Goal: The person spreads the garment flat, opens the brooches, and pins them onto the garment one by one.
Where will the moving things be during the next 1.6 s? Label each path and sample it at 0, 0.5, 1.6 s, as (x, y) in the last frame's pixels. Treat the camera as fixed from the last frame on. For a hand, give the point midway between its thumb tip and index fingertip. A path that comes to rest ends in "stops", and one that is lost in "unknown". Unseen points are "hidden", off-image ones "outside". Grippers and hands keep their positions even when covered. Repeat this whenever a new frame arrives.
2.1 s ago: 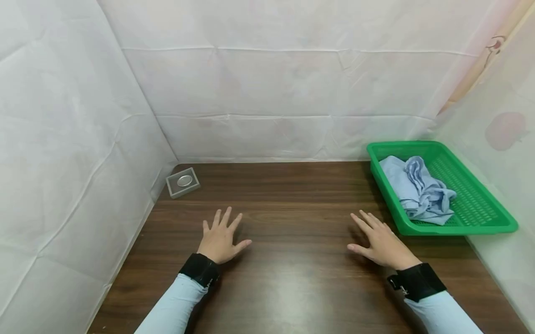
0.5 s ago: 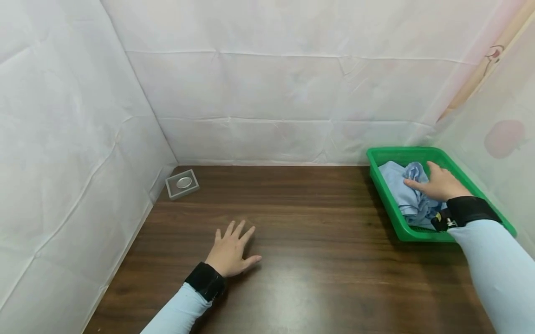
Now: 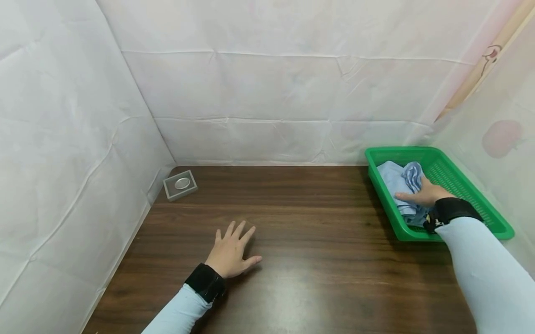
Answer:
right hand: (413, 185) (408, 195) unknown

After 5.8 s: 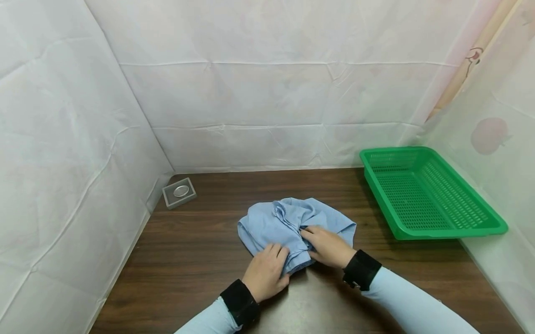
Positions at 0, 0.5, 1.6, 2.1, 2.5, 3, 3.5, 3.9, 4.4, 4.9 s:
light blue button-up shirt: (293, 231) (292, 230) (285, 216) (285, 220) (285, 223) (287, 223) (287, 225) (287, 224) (291, 212) (289, 214)
left hand: (287, 266) (272, 244) (240, 199) (227, 203) (237, 200) (283, 236) (276, 240) (271, 226) (268, 200) (265, 196)
right hand: (302, 245) (303, 227) (320, 206) (326, 211) (321, 218) (329, 211) (322, 227) (318, 232) (320, 197) (316, 194)

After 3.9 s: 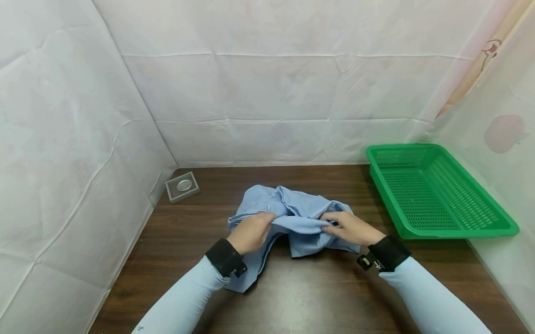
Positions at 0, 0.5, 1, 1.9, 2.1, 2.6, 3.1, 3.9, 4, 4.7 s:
light blue button-up shirt: (289, 221) (293, 210) (291, 211) (290, 215) (290, 215) (291, 217) (292, 216) (294, 212) (295, 210) hidden
left hand: (274, 223) (270, 196) (267, 193) (267, 217) (266, 245) (246, 248) (242, 238) (239, 226) (239, 219) unknown
right hand: (321, 230) (324, 195) (319, 191) (308, 219) (304, 233) (314, 230) (311, 234) (315, 226) (317, 221) unknown

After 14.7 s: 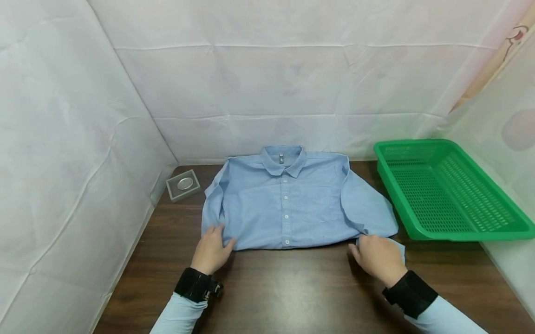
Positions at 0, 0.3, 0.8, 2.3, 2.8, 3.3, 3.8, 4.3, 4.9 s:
light blue button-up shirt: (286, 201) (286, 201) (286, 201) (285, 193) (286, 196) (285, 210) stops
left hand: (227, 234) (224, 237) (220, 246) (215, 203) (212, 192) (217, 207) (224, 235) (218, 267) (213, 248)
right hand: (359, 253) (369, 247) (360, 236) (362, 206) (363, 198) (361, 213) (362, 242) (364, 265) (370, 248)

